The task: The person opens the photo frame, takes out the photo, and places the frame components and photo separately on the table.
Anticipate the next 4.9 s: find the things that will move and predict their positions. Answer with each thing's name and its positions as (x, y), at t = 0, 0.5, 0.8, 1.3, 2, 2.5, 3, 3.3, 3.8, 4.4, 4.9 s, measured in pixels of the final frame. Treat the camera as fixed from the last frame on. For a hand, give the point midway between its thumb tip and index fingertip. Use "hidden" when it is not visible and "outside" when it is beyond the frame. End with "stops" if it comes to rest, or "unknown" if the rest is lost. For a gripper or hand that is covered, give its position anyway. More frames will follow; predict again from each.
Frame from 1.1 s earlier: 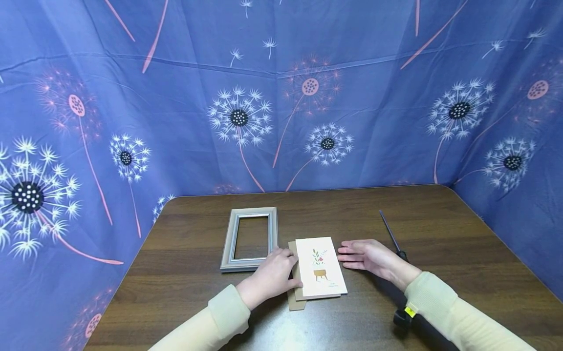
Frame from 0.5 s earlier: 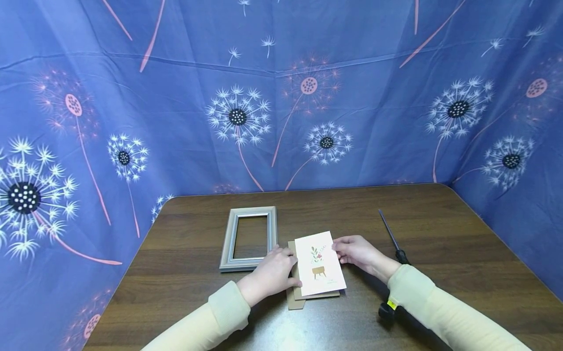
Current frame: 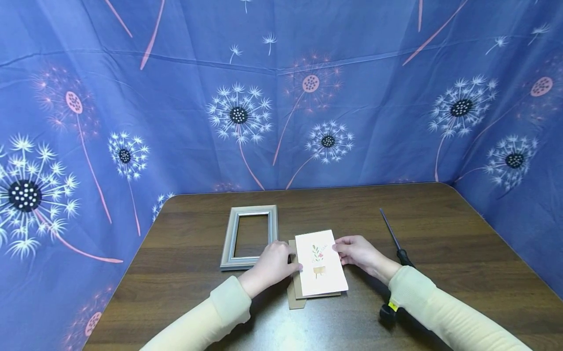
white photo with plant illustration: (320, 262) (318, 259) (318, 260) (321, 263) (333, 263) (342, 259) (352, 257) (356, 255) (349, 248) (323, 233) (312, 227)
left hand: (303, 265) (302, 251) (302, 252) (302, 257) (302, 256) (298, 257) (297, 261) (297, 261) (302, 248) (307, 226) (298, 217)
right hand: (338, 249) (337, 248) (337, 247) (340, 249) (352, 251) (361, 248) (371, 245) (375, 241) (368, 233) (343, 222) (333, 217)

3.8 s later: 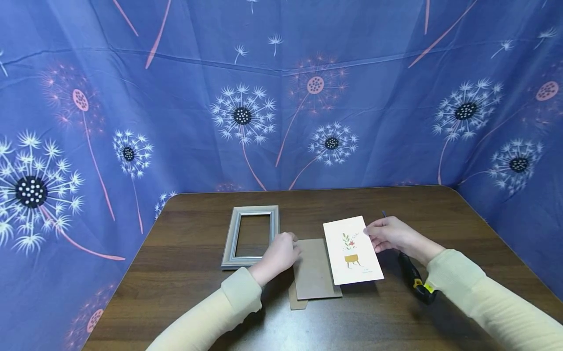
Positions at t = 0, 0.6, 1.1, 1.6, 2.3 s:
white photo with plant illustration: (352, 250) (326, 234) (315, 229) (311, 230) (309, 232)
left hand: (304, 249) (310, 227) (300, 218) (298, 220) (293, 222)
right hand: (371, 235) (346, 224) (335, 218) (330, 220) (326, 224)

